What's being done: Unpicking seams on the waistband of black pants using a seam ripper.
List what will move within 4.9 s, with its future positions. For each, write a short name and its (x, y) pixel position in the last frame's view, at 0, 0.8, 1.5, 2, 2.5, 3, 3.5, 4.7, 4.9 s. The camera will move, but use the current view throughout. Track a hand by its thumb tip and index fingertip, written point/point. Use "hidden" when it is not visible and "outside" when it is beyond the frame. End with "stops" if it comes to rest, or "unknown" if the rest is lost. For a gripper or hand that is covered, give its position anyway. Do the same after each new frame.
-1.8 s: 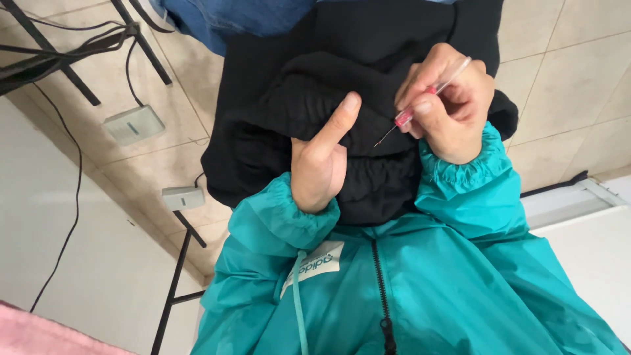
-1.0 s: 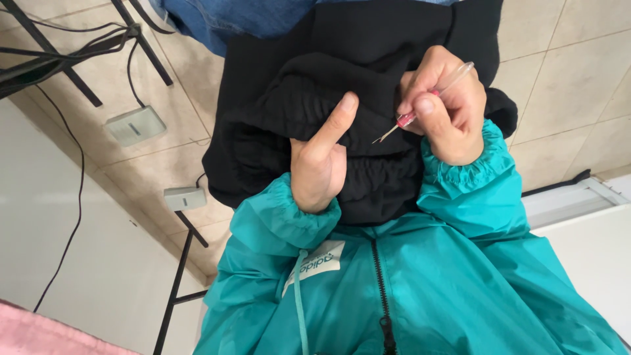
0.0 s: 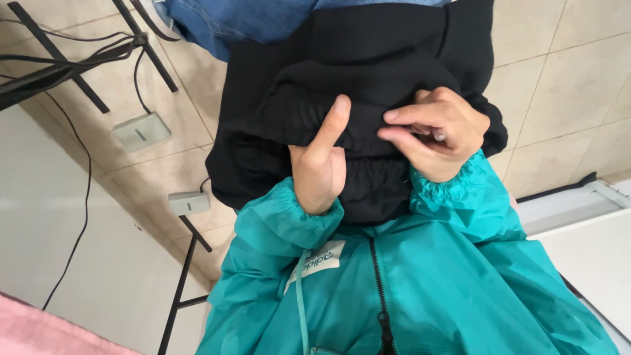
black pants: (355, 106) (354, 107) (352, 105) (350, 105) (329, 101) (308, 110) (310, 107) (315, 105) (316, 105)
red and clear seam ripper: (434, 132) (420, 124) (465, 96) (472, 153) (419, 78) (401, 90) (403, 86) stops
left hand: (345, 109)/(332, 84) (340, 109)/(325, 85) (344, 116)/(333, 92) (381, 123)/(382, 109) (312, 110)/(311, 104) (291, 111)/(299, 115) (295, 109)/(306, 114) (302, 108)/(305, 96) (304, 107)/(307, 95)
right hand: (377, 128)/(397, 113) (376, 117)/(398, 110) (435, 86)/(439, 87) (509, 164)/(436, 165) (430, 74)/(421, 60) (404, 86)/(409, 66) (408, 77)/(411, 61) (416, 73)/(415, 64) (416, 75)/(416, 63)

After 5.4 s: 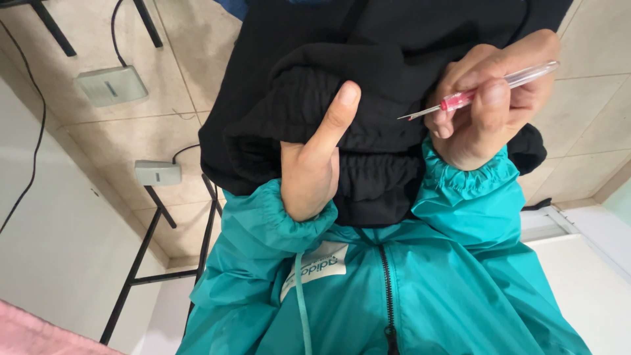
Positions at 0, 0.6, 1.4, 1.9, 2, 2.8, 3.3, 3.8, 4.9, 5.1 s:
red and clear seam ripper: (476, 94) (476, 93) (461, 101) (455, 105) (453, 105) (473, 84) (476, 83) (474, 87) stops
right hand: (502, 85)/(486, 73) (502, 83)/(486, 72) (480, 91)/(470, 77) (456, 109)/(454, 90) (450, 107)/(448, 88) (495, 72)/(475, 66) (499, 72)/(477, 67) (498, 72)/(479, 63) (496, 77)/(477, 69) (499, 77)/(479, 67)

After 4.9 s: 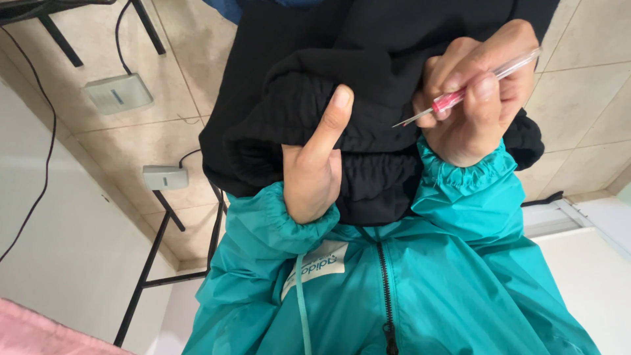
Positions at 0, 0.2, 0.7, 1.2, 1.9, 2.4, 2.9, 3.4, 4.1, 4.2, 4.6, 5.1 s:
black pants: (365, 99) (365, 99) (365, 100) (365, 99) (367, 100) (366, 98) (367, 99) (355, 100) (347, 96) (348, 96) (375, 110) (368, 138)
red and clear seam ripper: (465, 92) (465, 92) (467, 92) (467, 92) (461, 100) (473, 88) (502, 77) (527, 57) (545, 79) (571, 59) (497, 118) (573, 90)
left hand: (345, 100)/(348, 82) (345, 101)/(348, 83) (345, 100)/(349, 85) (346, 102)/(349, 83) (349, 101)/(351, 86) (344, 99)/(346, 86) (347, 100)/(345, 84) (378, 111)/(375, 93) (344, 91)/(348, 70) (346, 94)/(347, 70) (365, 189)/(363, 154) (300, 185)/(292, 183)
right hand: (485, 80)/(469, 71) (488, 79)/(470, 68) (489, 80)/(472, 69) (491, 80)/(471, 74) (481, 89)/(463, 80) (491, 73)/(477, 69) (547, 58)/(498, 71) (561, 72)/(530, 65) (584, 102)/(525, 83) (596, 106)/(553, 67) (425, 135)/(470, 117) (545, 130)/(575, 122)

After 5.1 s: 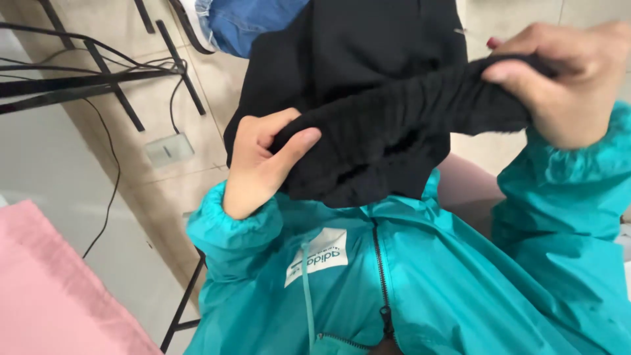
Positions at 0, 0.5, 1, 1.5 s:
black pants: (360, 99) (356, 96) (349, 91) (329, 95)
red and clear seam ripper: (492, 43) (516, 38) (540, 33) (482, 37)
left hand: (317, 130)/(313, 134) (347, 156)/(326, 152) (315, 135)/(307, 137) (236, 124)/(224, 97)
right hand: (486, 75)/(504, 64) (601, 41)/(567, 51) (519, 55)/(516, 49) (438, 54)/(465, 9)

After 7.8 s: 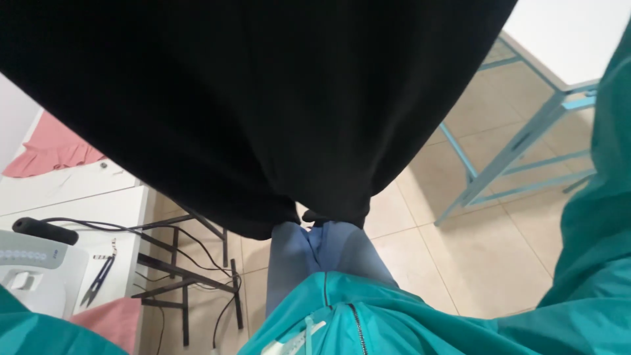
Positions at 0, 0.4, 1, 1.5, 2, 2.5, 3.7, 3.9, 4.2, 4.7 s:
black pants: hidden (283, 131) (294, 247) (298, 262) (304, 272) (306, 266) (301, 273) (307, 273) (294, 273) (302, 268)
red and clear seam ripper: hidden (573, 13) (339, 171) (349, 183) (355, 190) hidden (330, 208) (339, 205) stops

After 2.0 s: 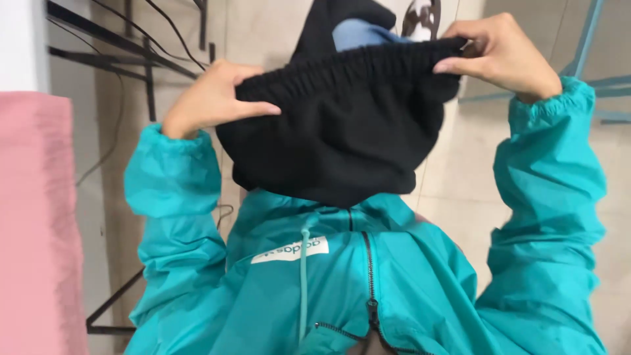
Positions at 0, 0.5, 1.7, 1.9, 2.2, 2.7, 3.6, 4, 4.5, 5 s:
black pants: (335, 118) (339, 111) (324, 110) (329, 112) (316, 108) (330, 108) (317, 100) (311, 97) (309, 94) (313, 92)
red and clear seam ripper: (469, 42) hidden (421, 50) (426, 48) (422, 65) (424, 56) (407, 81) (407, 73) (413, 72) (422, 71)
left hand: (275, 113)/(264, 92) (263, 126)/(260, 111) (334, 108)/(331, 94) (327, 126)/(333, 118) (365, 121)/(359, 110) (329, 102)/(327, 92) (341, 78)/(340, 92) (346, 82)/(344, 86) (358, 81)/(353, 81) (355, 81)/(351, 88)
right hand: (440, 71)/(447, 56) (463, 98)/(469, 96) (408, 47)/(405, 41) (416, 35)/(417, 20) (411, 44)/(402, 44) (438, 52)/(422, 53) (368, 95)/(381, 89) (372, 87)/(375, 80) (383, 90)/(383, 87) (386, 76)/(410, 64)

